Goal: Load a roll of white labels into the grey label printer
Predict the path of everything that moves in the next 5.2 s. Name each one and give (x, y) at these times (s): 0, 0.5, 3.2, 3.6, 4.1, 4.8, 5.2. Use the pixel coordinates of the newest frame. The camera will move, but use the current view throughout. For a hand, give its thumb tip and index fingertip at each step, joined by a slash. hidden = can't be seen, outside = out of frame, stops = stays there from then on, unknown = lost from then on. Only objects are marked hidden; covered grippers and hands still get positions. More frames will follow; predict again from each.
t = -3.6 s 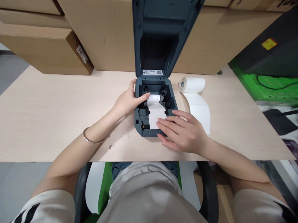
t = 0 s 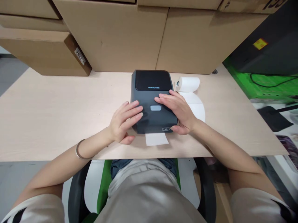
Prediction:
grey label printer with hinged lid: (154, 101) (154, 102) hidden (151, 85) (153, 84) (151, 82) (151, 82)
small narrow white label roll: hidden hidden (150, 100) (149, 100) (150, 100) (148, 93) (146, 94)
left hand: (133, 141)/(143, 119) (136, 135)/(145, 119) (136, 114)/(141, 100) (137, 114)/(142, 102) (138, 115)/(141, 105) (137, 114)/(137, 108) (138, 113)/(138, 108)

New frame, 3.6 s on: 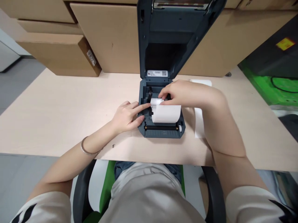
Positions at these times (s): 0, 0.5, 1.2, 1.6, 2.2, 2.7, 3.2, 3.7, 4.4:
small narrow white label roll: (157, 103) (158, 103) (157, 95) (155, 96) (205, 69) (179, 87) (180, 91) stops
large wide white label roll: (201, 82) (201, 82) (201, 82) (201, 82) (201, 82) (201, 82) (198, 87) (229, 78) (159, 95)
left hand: (144, 116)/(149, 104) (145, 117)/(149, 107) (145, 116)/(144, 110) stops
right hand: (162, 100)/(162, 100) (157, 83)/(152, 77) (164, 87)/(161, 90) (158, 106)/(154, 90) (203, 82)/(218, 40) (177, 95)/(176, 88) (199, 94)/(195, 73) (216, 93)/(213, 80) (166, 107)/(155, 88)

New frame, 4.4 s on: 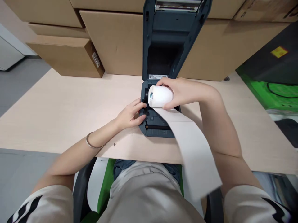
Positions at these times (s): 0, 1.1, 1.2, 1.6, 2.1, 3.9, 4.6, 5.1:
grey label printer with hinged lid: (160, 84) (160, 84) (160, 84) (160, 84) (160, 84) (163, 86) (166, 100) (165, 101)
left hand: (147, 116)/(147, 110) (146, 116)/(147, 111) (146, 116)/(147, 111) (146, 115)/(146, 111) (147, 115)/(146, 111) (155, 149)/(159, 165) (156, 150)/(156, 155) (153, 147)/(157, 152)
right hand: (166, 108)/(157, 90) (159, 108)/(153, 94) (160, 107)/(153, 92) (160, 121)/(156, 118) (149, 140)/(151, 121) (203, 53)/(194, 32) (193, 118)/(181, 85) (187, 119)/(175, 97)

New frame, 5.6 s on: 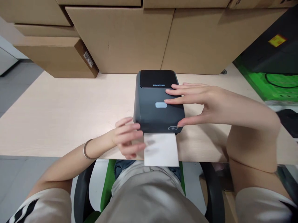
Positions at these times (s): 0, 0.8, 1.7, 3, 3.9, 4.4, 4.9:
left hand: (125, 162)/(140, 147) (142, 137)/(150, 124) (141, 136)/(152, 124) unknown
right hand: (178, 122)/(164, 99) (174, 125)/(163, 95) (174, 125)/(162, 108) (159, 130)/(154, 114) (171, 122)/(159, 112) (182, 133)/(162, 100) (191, 104)/(179, 74)

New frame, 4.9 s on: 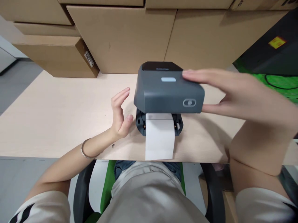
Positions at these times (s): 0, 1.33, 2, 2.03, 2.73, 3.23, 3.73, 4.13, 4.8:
grey label printer with hinged lid: (163, 96) (158, 83) stops
small narrow white label roll: hidden (177, 90) (177, 90) (177, 90) (177, 90) (177, 90) (177, 90) (178, 92) (179, 98)
large wide white label roll: hidden (157, 97) (155, 97) (155, 97) (203, 62) (193, 78) (190, 82) stops
left hand: (132, 118)/(130, 92) (142, 111)/(144, 105) (142, 112)/(142, 108) stops
right hand: (193, 105)/(182, 75) (157, 51)/(160, 54) (156, 105)/(153, 93) (156, 105)/(154, 93) (193, 84)/(199, 54) (192, 85)/(193, 73) (189, 82)/(184, 70) (180, 87)/(173, 89) (174, 91)/(171, 91)

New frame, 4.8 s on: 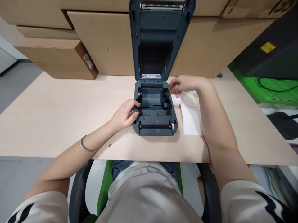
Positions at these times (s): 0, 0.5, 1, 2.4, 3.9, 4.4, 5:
small narrow white label roll: (176, 99) (176, 103) hidden (149, 101) hidden (150, 101) (151, 104)
left hand: (139, 112)/(139, 109) (139, 112)/(139, 109) (140, 112)/(139, 109) (139, 113)/(145, 108) (140, 113)/(145, 107) (140, 113)/(145, 104) (138, 112)/(144, 102)
right hand: (171, 93)/(168, 92) (171, 107)/(170, 101) unknown

